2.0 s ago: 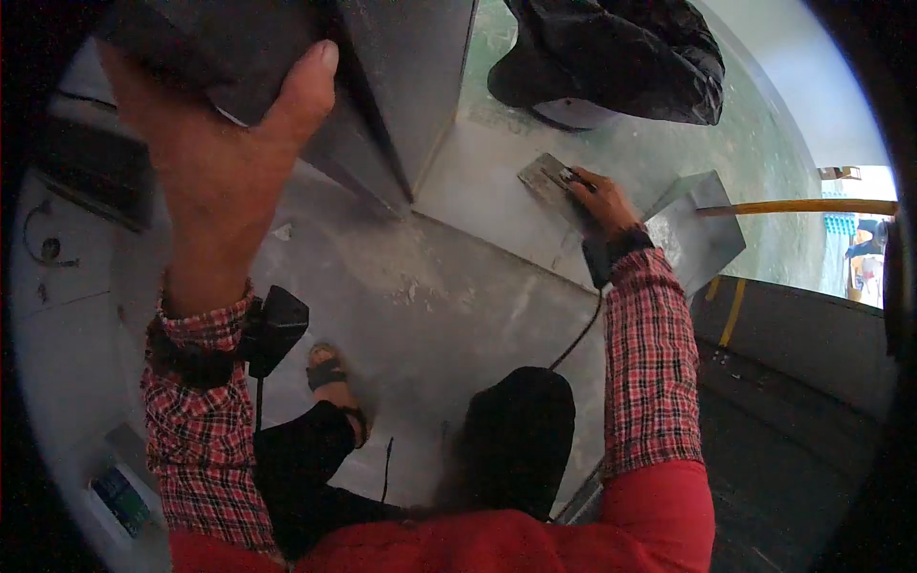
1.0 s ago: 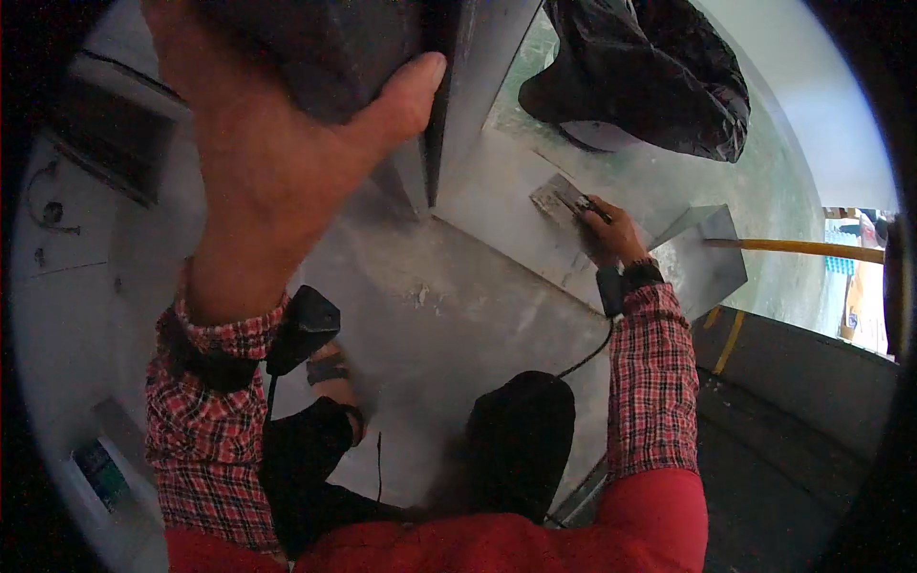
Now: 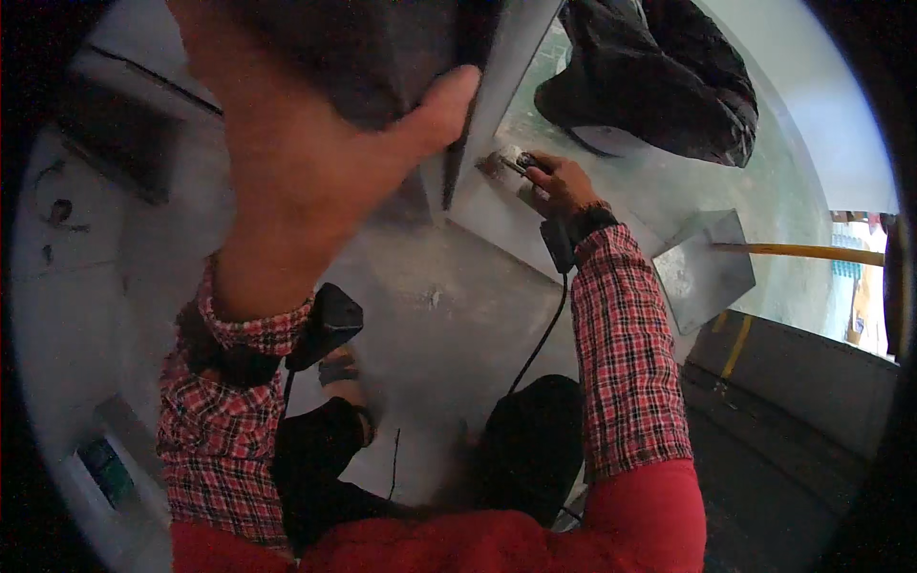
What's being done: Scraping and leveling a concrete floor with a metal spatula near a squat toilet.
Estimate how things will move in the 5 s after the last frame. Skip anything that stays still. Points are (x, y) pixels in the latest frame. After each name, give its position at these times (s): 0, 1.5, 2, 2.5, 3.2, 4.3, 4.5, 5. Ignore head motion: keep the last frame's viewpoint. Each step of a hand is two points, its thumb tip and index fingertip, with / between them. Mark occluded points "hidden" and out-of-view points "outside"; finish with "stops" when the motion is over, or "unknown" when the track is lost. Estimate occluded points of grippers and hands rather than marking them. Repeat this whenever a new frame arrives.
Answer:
metal trowel with black handle: (509, 168) (555, 275) (616, 348) (613, 309) (536, 356) outside outside outside
left hand: (417, 110)/(222, 17) (417, 80)/outside (390, 76)/outside (396, 90)/outside (340, 394)/(295, 323) outside outside outside
right hand: (537, 176)/(532, 161) (572, 294)/(573, 276) (623, 352)/(631, 339) (621, 323)/(630, 311) (545, 393)/(562, 367) outside outside outside

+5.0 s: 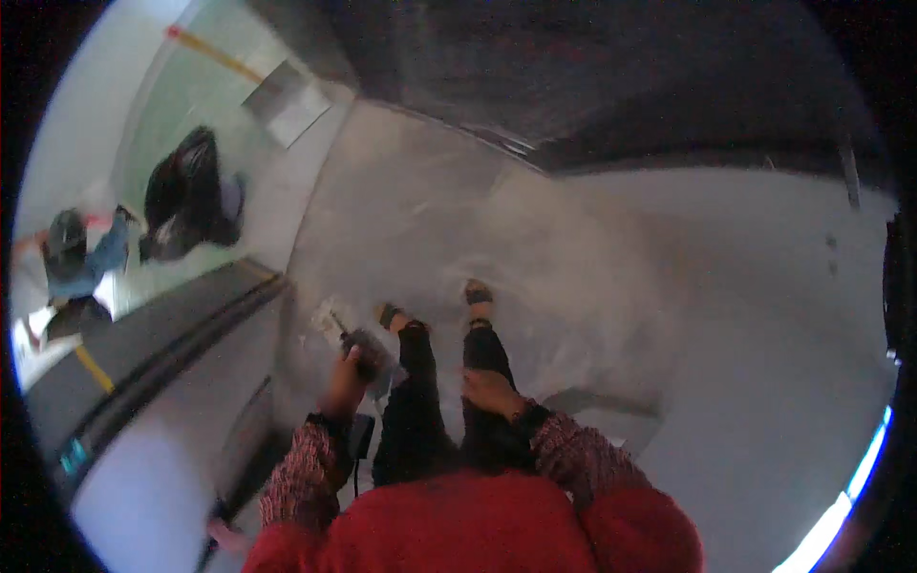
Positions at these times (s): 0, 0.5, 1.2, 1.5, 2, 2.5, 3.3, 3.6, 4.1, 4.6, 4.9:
metal trowel with black handle: (351, 341) (407, 373) (480, 478) (490, 464) (395, 450) (250, 314) (206, 265) (194, 251) (194, 253) (232, 313) (206, 290)
left hand: (359, 348)/(368, 351) (435, 388)/(429, 381) (495, 477)/(492, 479) (501, 462)/(501, 464) (410, 449)/(405, 452) (263, 335)/(258, 326) (216, 278)/(218, 281) (203, 260)/(200, 264) (206, 259)/(205, 264) (247, 313)/(248, 317) (222, 301)/(222, 307)
right hand: (465, 389)/(462, 372) (530, 351)/(521, 336) (534, 286)/(530, 283) (512, 300)/(509, 295) (533, 272)/(532, 269) (485, 255)/(491, 251) (267, 69)/(270, 73) (263, 62)/(269, 69) (324, 85)/(328, 91) (292, 51)/(293, 56) (298, 51)/(298, 56)

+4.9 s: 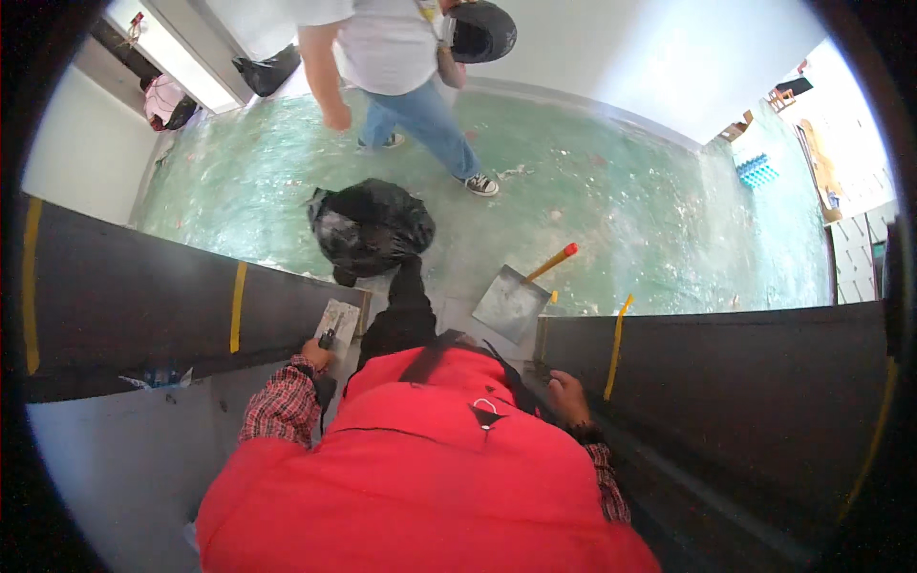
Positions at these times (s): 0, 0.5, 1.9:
metal trowel with black handle: (332, 332) (319, 327) (455, 107)
left hand: (331, 360)/(325, 356) (329, 352)/(326, 346) (441, 114)/(440, 113)
right hand: (552, 383)/(550, 373) (539, 341)/(545, 323) (598, 271)/(595, 288)

